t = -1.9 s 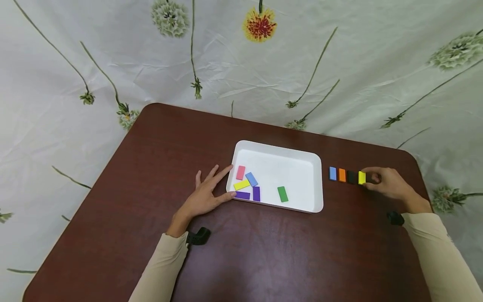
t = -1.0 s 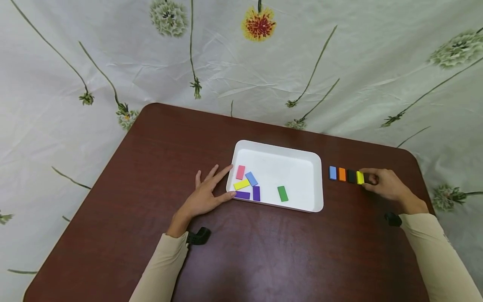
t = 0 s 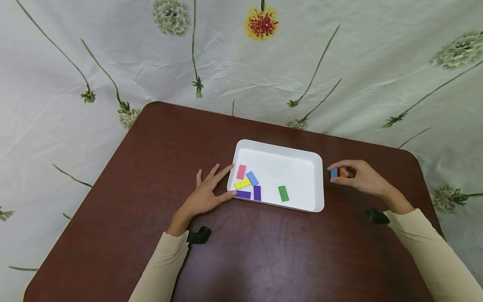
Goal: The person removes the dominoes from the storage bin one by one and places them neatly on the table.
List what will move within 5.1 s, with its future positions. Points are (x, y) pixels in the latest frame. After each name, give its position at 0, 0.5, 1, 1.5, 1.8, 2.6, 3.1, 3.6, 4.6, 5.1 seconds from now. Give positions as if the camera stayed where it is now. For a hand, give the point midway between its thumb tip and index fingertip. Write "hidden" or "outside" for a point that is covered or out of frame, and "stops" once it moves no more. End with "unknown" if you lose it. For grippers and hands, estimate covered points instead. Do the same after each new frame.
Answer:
green domino: (284, 193) (284, 193) (284, 193) (284, 193) (284, 193) (284, 191) (288, 187) (314, 177) (371, 174) (372, 179)
right hand: (320, 176) (285, 185) (273, 194) (274, 195) (274, 195) (273, 193) (278, 189) (304, 179) (359, 173) (360, 178)

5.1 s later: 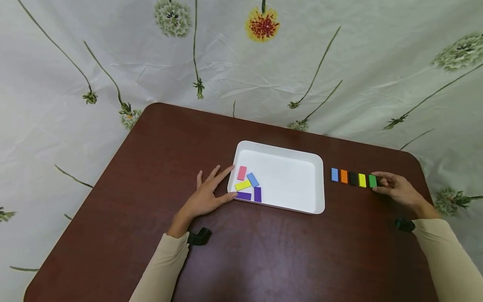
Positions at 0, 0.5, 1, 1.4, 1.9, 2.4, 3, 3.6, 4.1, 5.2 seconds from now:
right hand: (361, 180) (361, 181) (361, 179) (358, 174) (338, 168) (303, 168) (264, 179) (246, 176) (243, 178) (243, 180)

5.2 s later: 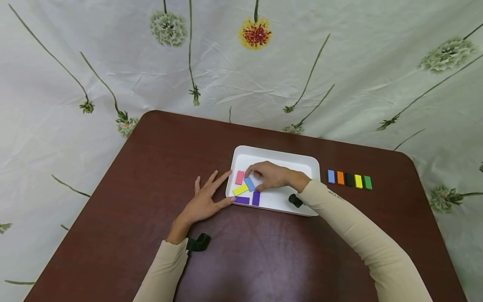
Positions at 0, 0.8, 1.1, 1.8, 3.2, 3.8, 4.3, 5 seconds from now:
light blue domino: (250, 184) (261, 167) (284, 158) (330, 179) (332, 195) stops
right hand: (241, 184) (253, 168) (274, 160) (319, 181) (322, 196) (323, 195) (318, 183) (261, 185)

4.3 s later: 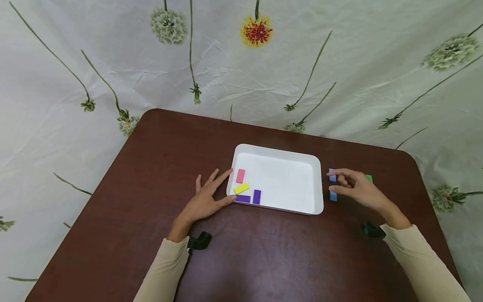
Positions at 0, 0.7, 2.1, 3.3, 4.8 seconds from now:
purple domino: (257, 196) (257, 196) (258, 197) (308, 176) (344, 195)
right hand: (319, 182) (262, 183) (251, 193) (303, 173) (333, 190)

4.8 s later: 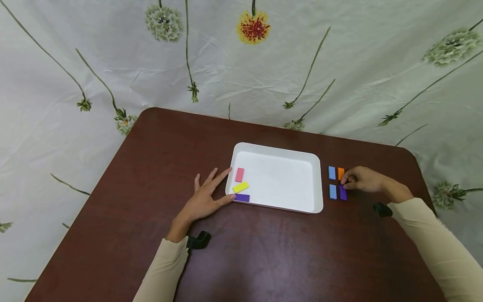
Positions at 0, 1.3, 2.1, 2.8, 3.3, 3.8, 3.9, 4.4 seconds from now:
right hand: (332, 187) (325, 175) (285, 165) (243, 164) (230, 172) stops

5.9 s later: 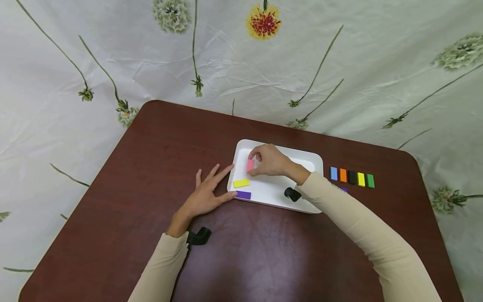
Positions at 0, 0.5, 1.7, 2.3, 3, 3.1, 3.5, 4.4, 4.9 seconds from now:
pink domino: (251, 166) (278, 163) (349, 181) (355, 194) stops
right hand: (240, 167) (267, 166) (337, 183) (344, 194) stops

